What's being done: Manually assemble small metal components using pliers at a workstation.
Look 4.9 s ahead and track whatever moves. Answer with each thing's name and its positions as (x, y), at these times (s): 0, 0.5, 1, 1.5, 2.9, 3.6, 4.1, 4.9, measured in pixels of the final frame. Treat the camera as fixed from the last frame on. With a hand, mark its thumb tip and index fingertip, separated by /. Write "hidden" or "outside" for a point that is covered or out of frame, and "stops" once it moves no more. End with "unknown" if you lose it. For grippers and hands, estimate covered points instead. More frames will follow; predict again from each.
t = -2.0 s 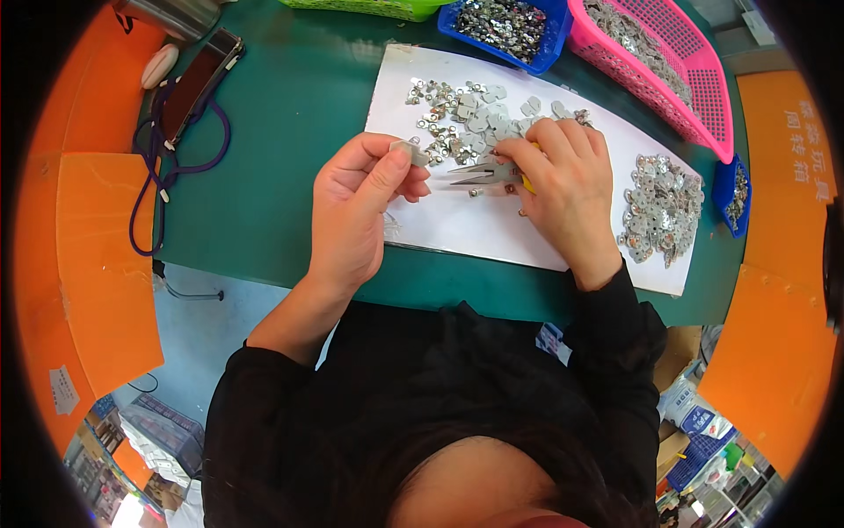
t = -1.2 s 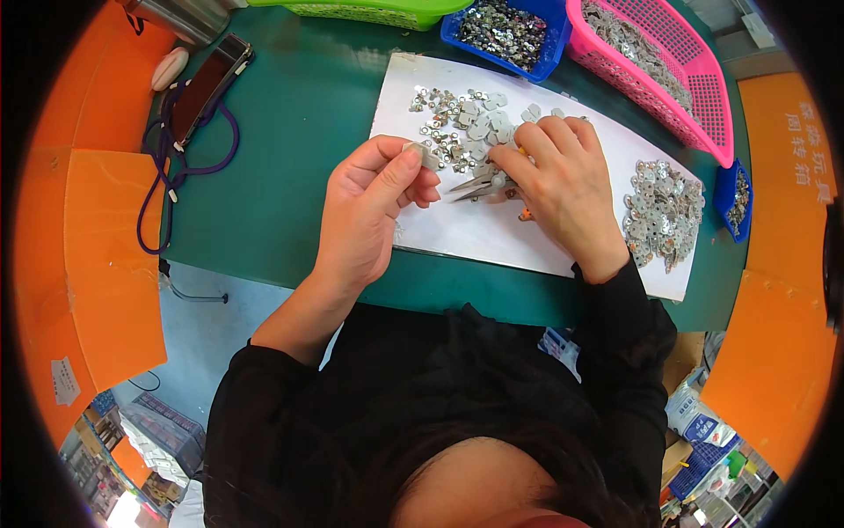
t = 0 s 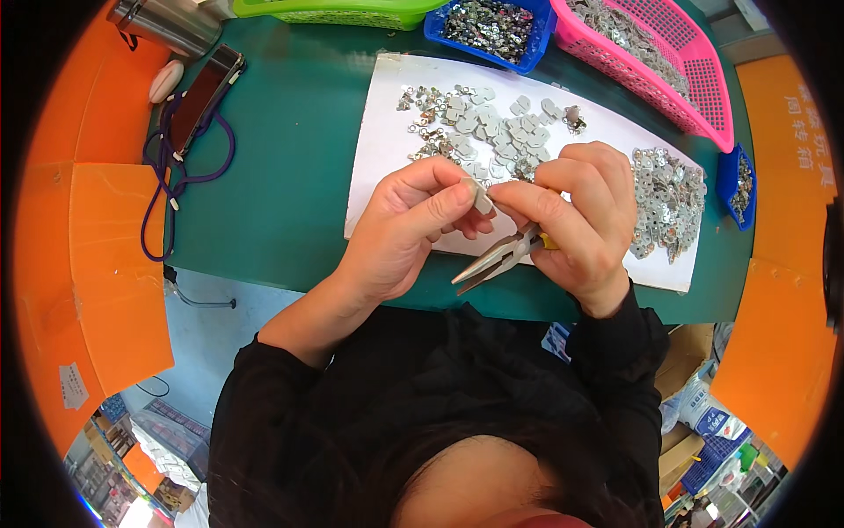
yellow-handled needle-nose pliers: (517, 247) (512, 247) (543, 236) (564, 215) (541, 267) (527, 237) (522, 227) (528, 251)
small grey flat plate: (480, 197) (474, 204) (475, 193) (475, 178) (472, 226) (455, 213) (457, 225) (457, 196)
tiny shiny metal clip: hidden hidden (491, 193) (484, 179) (480, 219) (463, 203) (464, 217) (468, 203)
left hand: (459, 183)/(470, 193) (461, 193)/(469, 201) (463, 191)/(471, 184) (449, 164)/(465, 178) (457, 228)/(449, 206) (460, 224)/(441, 205) (457, 236)/(443, 218) (447, 205)/(435, 172)
right hand: (515, 214)/(509, 189) (511, 222)/(505, 195) (487, 215)/(499, 186) (508, 200)/(517, 180) (487, 228)/(510, 218) (516, 231)/(528, 197) (543, 225)/(531, 181) (505, 276)/(505, 283)

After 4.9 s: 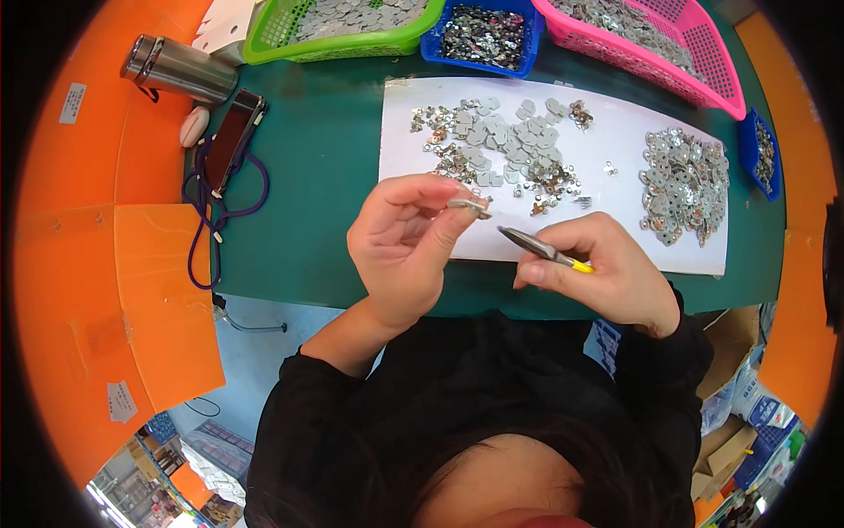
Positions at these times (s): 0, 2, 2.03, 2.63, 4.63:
yellow-handled needle-nose pliers: (547, 251) (543, 231) (543, 231) (541, 235) (627, 181)
small grey flat plate: (468, 206) (491, 201) (490, 202) (491, 199) hidden
left hand: (461, 215)/(444, 186) (478, 211)/(467, 191) (479, 210)/(467, 190) (482, 213)/(474, 194) (569, 505)/(610, 503)
right hand: (525, 277)/(529, 284) (534, 240)/(550, 231) (533, 240)/(550, 233) (527, 242)/(542, 241) (620, 174)/(626, 167)

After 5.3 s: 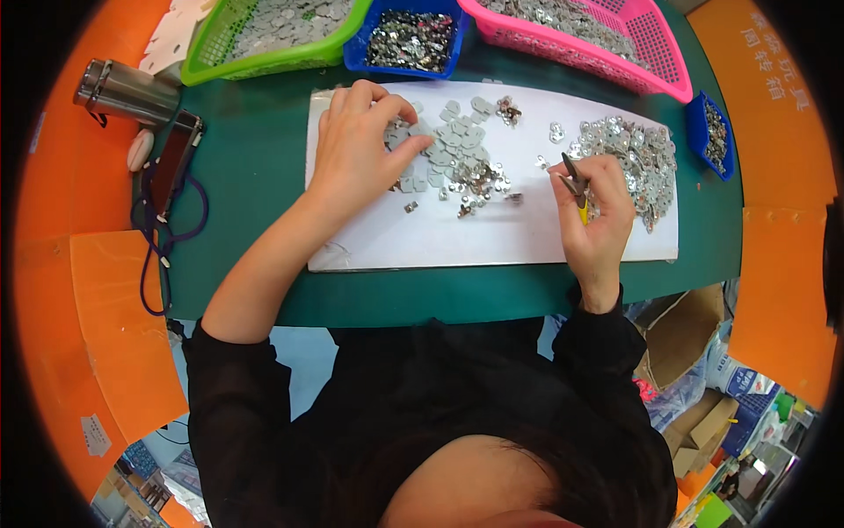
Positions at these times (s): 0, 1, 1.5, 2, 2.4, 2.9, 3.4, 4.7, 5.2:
yellow-handled needle-nose pliers: (578, 189) (559, 183) (547, 202) (546, 225) (545, 228) (536, 238) (529, 269) (497, 237) (481, 236)
small grey flat plate: hidden (456, 177) (477, 207) (471, 200) (476, 211) (468, 239) (465, 239) (462, 240) (440, 223)
tiny metal contact piece: hidden (518, 176) (494, 203) (487, 202) (487, 212) (476, 238) (470, 233) (459, 234) hidden
left hand: (418, 137)/(404, 118) (427, 178)/(439, 168) (463, 232)/(466, 224) (458, 229)/(464, 217) (460, 238)/(466, 222) (470, 255)/(474, 223) (455, 242)/(461, 219) (445, 239)/(450, 218) (436, 221)/(442, 227)
right hand: (558, 177)/(561, 171) (530, 184)/(535, 178) (495, 208)/(498, 205) (485, 212)/(493, 203) (482, 216)/(490, 205) (473, 246)/(477, 236) (475, 244)/(485, 235) (474, 258)/(500, 221) (456, 254)/(474, 237)

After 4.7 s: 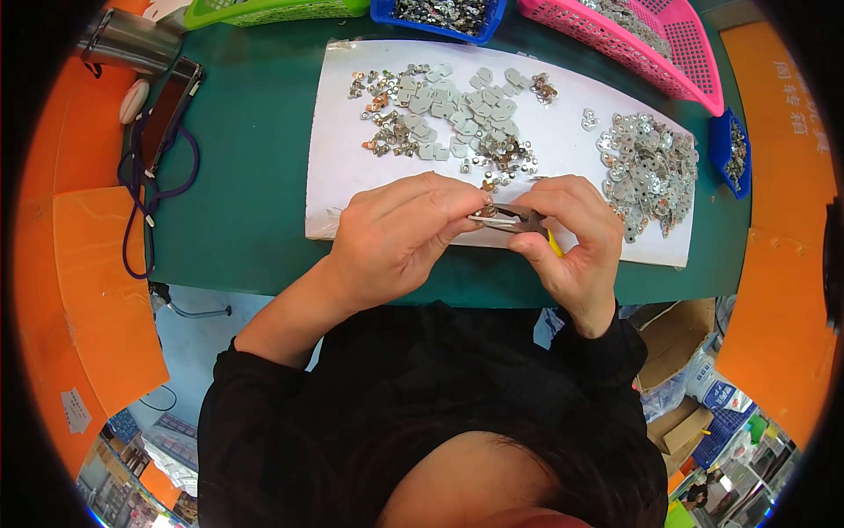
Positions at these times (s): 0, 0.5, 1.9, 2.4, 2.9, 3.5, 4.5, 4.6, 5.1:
yellow-handled needle-nose pliers: (524, 220) (505, 216) (505, 223) (528, 215) (525, 216) (523, 222) (464, 222) (440, 205) (452, 172)
small grey flat plate: (488, 219) (468, 197) (450, 205) (458, 220) (454, 229) (452, 239) (356, 199) (349, 180) (335, 166)
left hand: (468, 215)/(478, 192) (464, 194)/(469, 201) (422, 201)/(430, 199) (431, 211)/(436, 212) (431, 220)/(432, 220) (433, 227)/(436, 224) (353, 207)/(352, 205) (339, 182)/(342, 180) (316, 165)/(334, 165)
right hand: (497, 240)/(527, 203) (476, 233)/(497, 216) (508, 232)/(523, 230) (529, 229)/(552, 214) (523, 236)/(552, 212) (527, 238)/(559, 216) (466, 234)/(468, 207) (454, 211)/(446, 188) (472, 175)/(451, 148)

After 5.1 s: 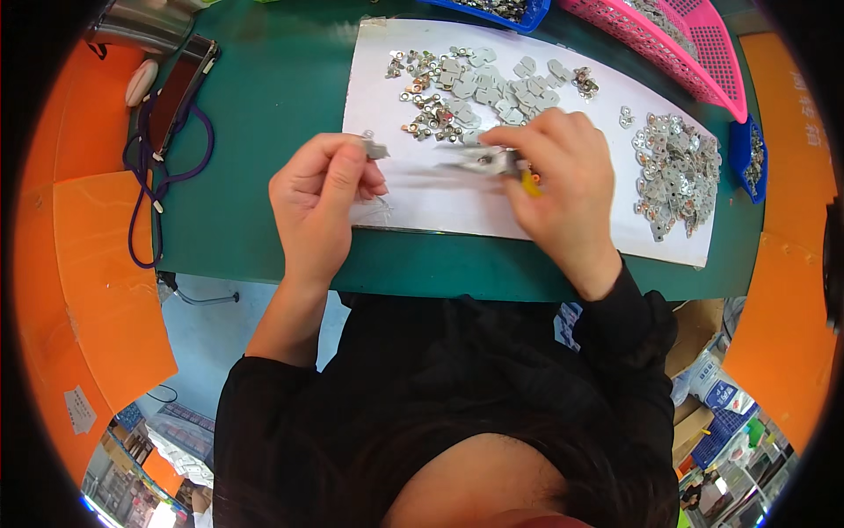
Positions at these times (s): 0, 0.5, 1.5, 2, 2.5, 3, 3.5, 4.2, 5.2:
yellow-handled needle-nose pliers: (494, 161) (469, 143) (596, 197) (569, 222) (546, 241) (559, 212) (559, 215) (547, 243) (546, 220)
small grey flat plate: (373, 149) (357, 151) (525, 183) (526, 178) (492, 207) (487, 216) (483, 218) (483, 205) (481, 190)
tiny shiny metal clip: hidden hidden (537, 168) (532, 162) (503, 196) (501, 209) (497, 214) (494, 210) hidden
left hand: (354, 147)/(372, 148) (334, 146)/(366, 150) (499, 163)/(523, 188) (507, 159)/(527, 190) (498, 202)/(491, 175) (499, 217)/(492, 188) (498, 219)/(482, 189) (483, 202)/(485, 197) (488, 188)/(479, 194)
right hand: (513, 165)/(496, 137) (480, 150)/(468, 130) (547, 180)/(543, 165) (537, 192)/(544, 163) (549, 215)/(536, 166) (582, 189)/(566, 152) (578, 193)/(566, 161) (530, 268)/(525, 266) (532, 229)/(537, 209)

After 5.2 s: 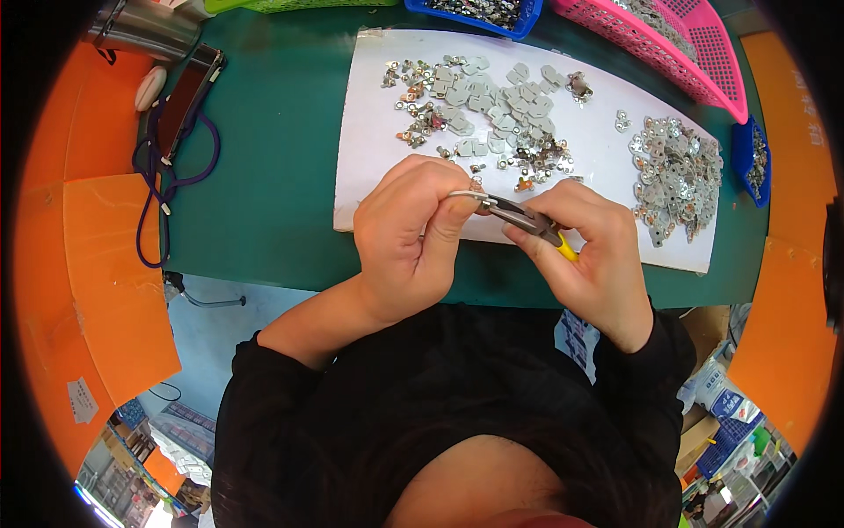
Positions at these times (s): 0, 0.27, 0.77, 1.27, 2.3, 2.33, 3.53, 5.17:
yellow-handled needle-nose pliers: (538, 226) (535, 227) (534, 225) (532, 226) (686, 196) (685, 195) (604, 205) (592, 245)
small grey flat plate: hidden hidden hidden hidden hidden hidden (504, 74) (524, 206)
left hand: (476, 193)/(468, 199) (476, 194)/(467, 204) (475, 189)/(469, 203) (475, 188)/(468, 201) (418, 153)/(437, 137) (420, 150)/(438, 136) (506, 63)/(510, 66) (503, 197)/(511, 188)
right hand: (524, 235)/(529, 215) (520, 235)/(521, 217) (518, 233)/(522, 221) (515, 230)/(524, 219) (680, 199)/(688, 207) (683, 199)/(692, 209) (598, 205)/(599, 189) (546, 211)/(554, 196)

